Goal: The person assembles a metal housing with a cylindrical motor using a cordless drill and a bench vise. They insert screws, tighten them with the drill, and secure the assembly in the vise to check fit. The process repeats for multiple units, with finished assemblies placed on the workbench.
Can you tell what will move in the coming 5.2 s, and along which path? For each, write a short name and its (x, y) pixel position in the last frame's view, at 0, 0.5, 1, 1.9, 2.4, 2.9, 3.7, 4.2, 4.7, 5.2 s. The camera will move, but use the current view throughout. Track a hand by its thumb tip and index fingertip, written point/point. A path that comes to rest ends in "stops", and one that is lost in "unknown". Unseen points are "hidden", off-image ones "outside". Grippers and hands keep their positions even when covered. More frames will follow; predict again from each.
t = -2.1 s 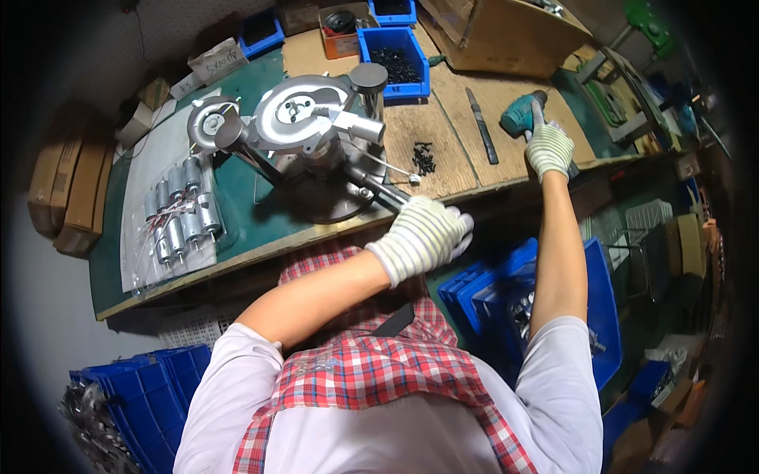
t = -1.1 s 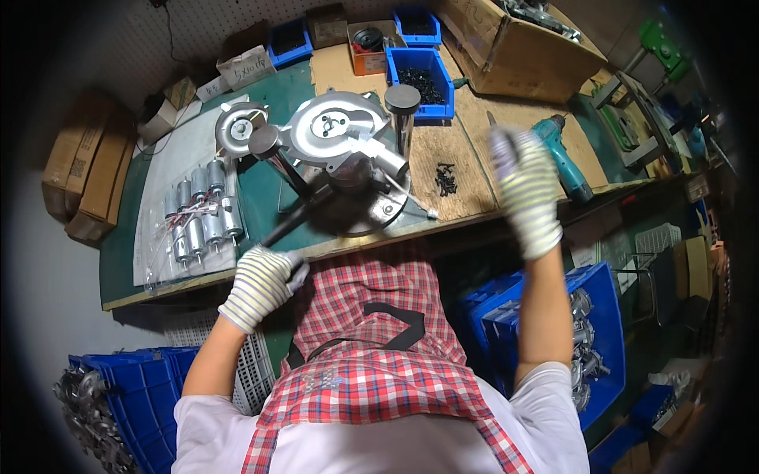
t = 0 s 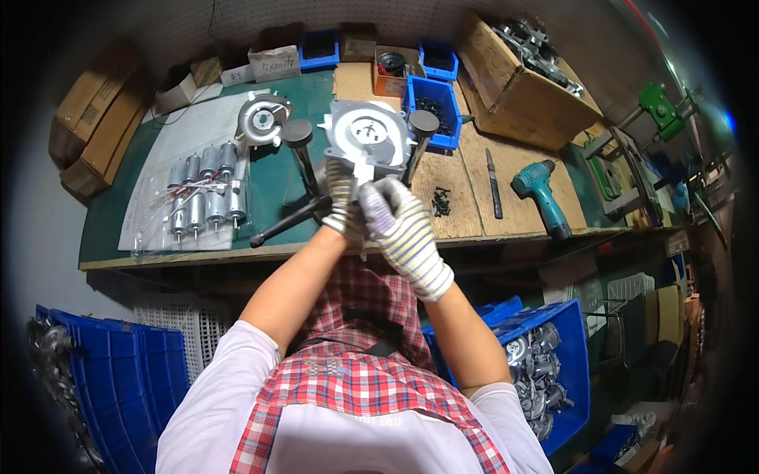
metal housing with attached motor: (366, 137) (333, 170) (581, 331) hidden hidden hidden hidden hidden hidden hidden
round silver metal housing: (263, 120) (263, 120) (263, 120) (263, 120) (263, 120) (263, 120) (263, 120) (245, 107) (303, 317) (309, 292)
silver cylindrical motor: hidden hidden hidden (184, 216) (182, 215) (184, 221) (375, 268) (461, 295) (425, 301) (316, 320)
left hand: (378, 167)/(381, 156) (361, 204)/(379, 188) (415, 304)/(424, 265) (196, 210)/(168, 197) (192, 219)/(175, 189) (191, 229)/(179, 199) (342, 271)/(343, 215) (235, 131)/(228, 111) (291, 323)/(292, 321) (302, 325)/(310, 308)
right hand: (356, 190)/(360, 201) (417, 255)/(463, 225) (551, 336)/(553, 341) (580, 339)/(587, 335) (552, 280)/(555, 268) (543, 285)/(546, 273) (362, 295)/(389, 250) (453, 307)/(471, 284) (415, 318)/(430, 284) (314, 342)/(320, 301)

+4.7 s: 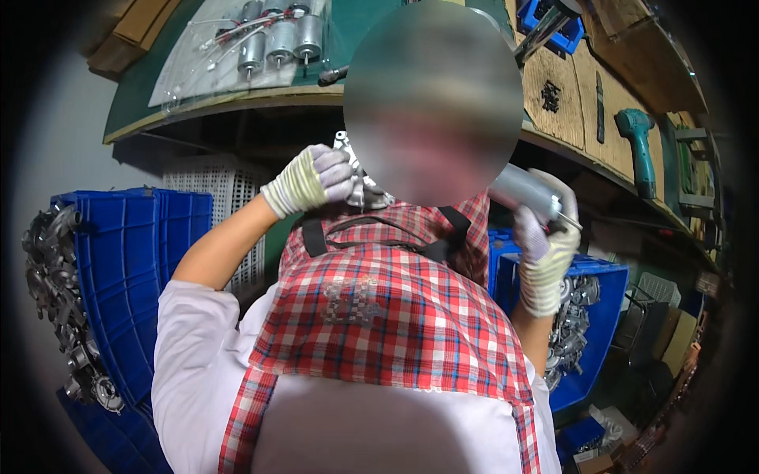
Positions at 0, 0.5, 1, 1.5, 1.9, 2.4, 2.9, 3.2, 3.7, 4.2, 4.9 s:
round silver metal housing: (359, 180) (373, 154) (373, 165) (371, 151) (373, 154) (403, 141) (416, 166) (412, 166) (415, 172) (346, 70) (369, 118)
silver cylindrical motor: (523, 192) (379, 183) (376, 177) (376, 159) (376, 158) (435, 132) hidden hidden hidden hidden hidden
left hand: (344, 185)/(347, 182) (356, 190)/(371, 172) (363, 141)/(361, 142) (352, 119)/(357, 123) (357, 118)/(362, 125) (360, 95)/(383, 115) unknown
right hand: (508, 207)/(532, 175) (370, 210)/(390, 161) (391, 199)/(396, 167) (408, 178)/(406, 166) (406, 184)/(407, 168) (451, 120)/(450, 123) (406, 209)/(408, 183) (405, 215)/(403, 194) (408, 194)/(404, 175) (557, 132)/(553, 127) (565, 94)/(568, 93)

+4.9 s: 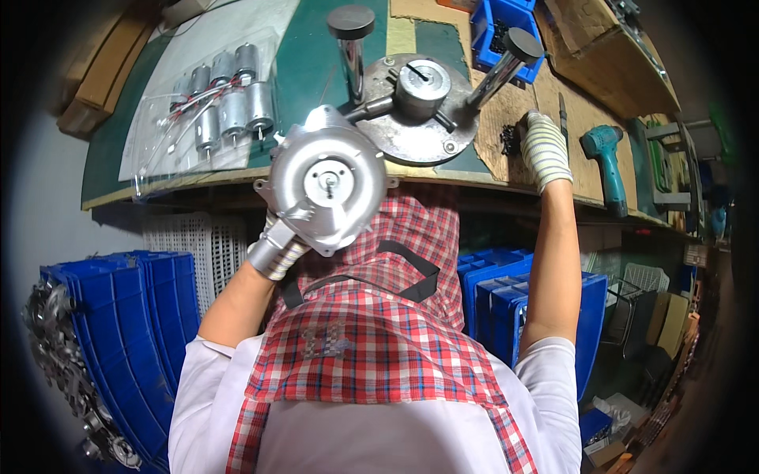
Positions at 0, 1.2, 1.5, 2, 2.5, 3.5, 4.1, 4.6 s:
round silver metal housing: (328, 181) (365, 208) (376, 204) (378, 203) (368, 203) (381, 203) (316, 230) (315, 230)
teal cordless drill: (606, 159) (606, 159) (606, 159) (606, 159) (606, 159) (606, 159) (606, 146) (610, 232)
small black screw: hidden (381, 203) (392, 196) (388, 197) (383, 198) (396, 199) (327, 229) (325, 228)
small black screw: hidden hidden hidden (383, 207) (360, 199) (379, 201) (311, 225) (311, 223)
small black screw: hidden hidden hidden hidden hidden (387, 219) (316, 241) (315, 240)
left hand: (311, 173)/(318, 152) (374, 215)/(369, 176) (375, 214)/(365, 166) (387, 208)/(381, 174) (365, 205)/(357, 170) (381, 211)/(369, 176) (303, 222)/(310, 205) (297, 206)/(311, 199)
right hand: (524, 123)/(527, 120) (509, 158)/(517, 152) (504, 145)/(509, 143) (391, 216)/(398, 204) (524, 140)/(528, 132) (395, 225)/(408, 217) (600, 158)/(621, 148) (585, 245)/(572, 212)

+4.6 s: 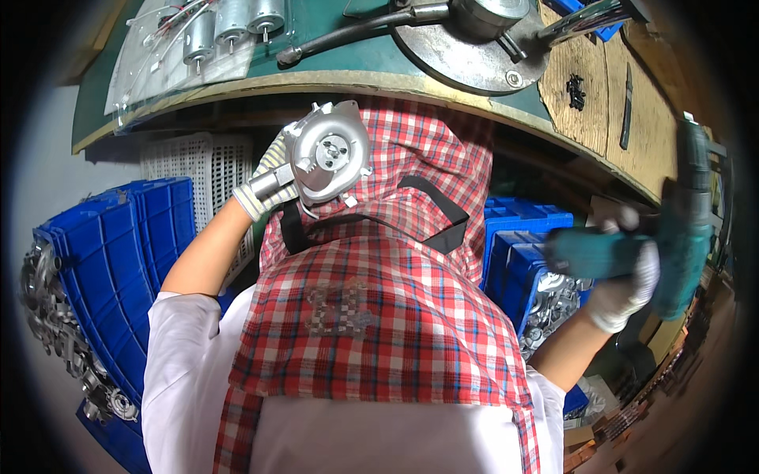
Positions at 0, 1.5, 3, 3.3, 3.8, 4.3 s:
round silver metal housing: (330, 152) (341, 158) (341, 153) (341, 152) (346, 153) (330, 114)
teal cordless drill: (666, 243) (481, 226) (485, 237) (474, 239) (471, 238) (598, 264)
small black screw: (343, 150) (352, 158) (354, 153) (354, 152) (357, 153) (350, 109)
small black screw: (326, 143) (339, 151) (340, 145) (340, 143) (344, 146) (314, 102)
small black screw: (328, 164) (339, 171) (340, 164) (339, 164) (343, 165) (323, 137)
left hand: (311, 123)/(329, 116) (336, 163)/(335, 134) (333, 135)/(340, 122) (339, 155)/(345, 130) (336, 158)/(337, 129) (328, 105)/(359, 66)
right hand: (644, 248)/(635, 204) (460, 272)/(442, 252) (460, 274)/(443, 249) (459, 271)/(447, 251) (465, 276)/(452, 253) (603, 297)/(597, 239)

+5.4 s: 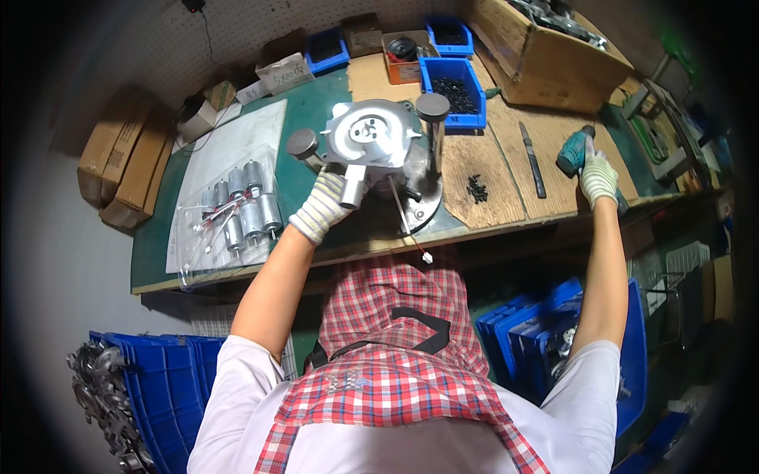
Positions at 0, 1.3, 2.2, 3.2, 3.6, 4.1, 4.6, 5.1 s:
round silver metal housing: (368, 134) (385, 127) (393, 129) (337, 134) stops
teal cordless drill: (576, 155) (580, 164) (580, 164) outside outside outside outside (365, 19)
metal vise lever: hidden (359, 249) (463, 192) (452, 199) stops
left hand: (367, 177)/(369, 152) (388, 169)/(403, 148) (376, 172)/(400, 156) (419, 58)/(405, 1) (432, 71)/(419, 27) (424, 68)/(406, 22) (410, 60)/(383, 26) (381, 52)/(369, 16)
right hand: (587, 167)/(590, 137) (340, 258)/(349, 246) (516, 165)/(527, 136) (466, 40)/(455, 23) (483, 30)/(448, 1) (470, 35)/(450, 10) (434, 2)/(398, 1) outside

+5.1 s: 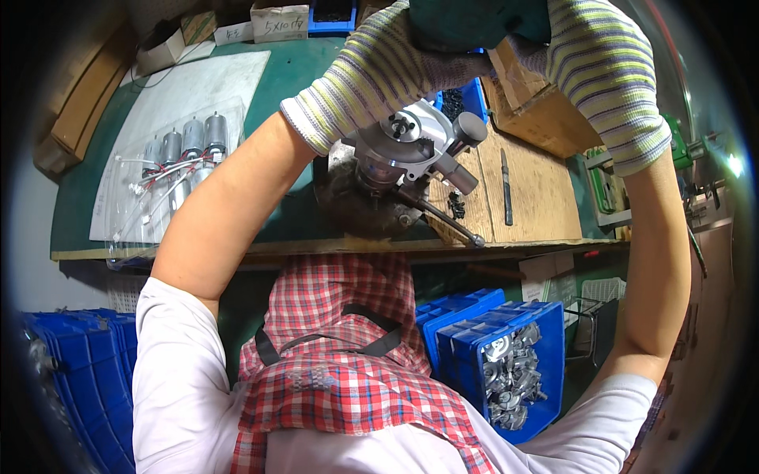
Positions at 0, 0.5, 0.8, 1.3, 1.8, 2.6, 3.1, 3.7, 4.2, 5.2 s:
teal cordless drill: (479, 24) (496, 31) (495, 28) (474, 44) (499, 50) (513, 58) (511, 54) (510, 53) (508, 52) (498, 55)
left hand: (501, 78)/(498, 31) (498, 85)/(485, 44) (513, 89)/(518, 43) (510, 65)/(481, 12) (524, 78)/(521, 32) (540, 126)/(544, 85) (546, 118)/(546, 68) (579, 95)/(577, 34) (536, 119)/(541, 73) (533, 120)/(532, 59)
right hand: (600, 23)/(594, 30) (560, 16)/(556, 10) outside (551, 12)/outside (566, 30)/(555, 13) (588, 68)/(597, 44) (608, 46)/(615, 33) (623, 24)/outside (572, 36)/(565, 49) (573, 52)/outside

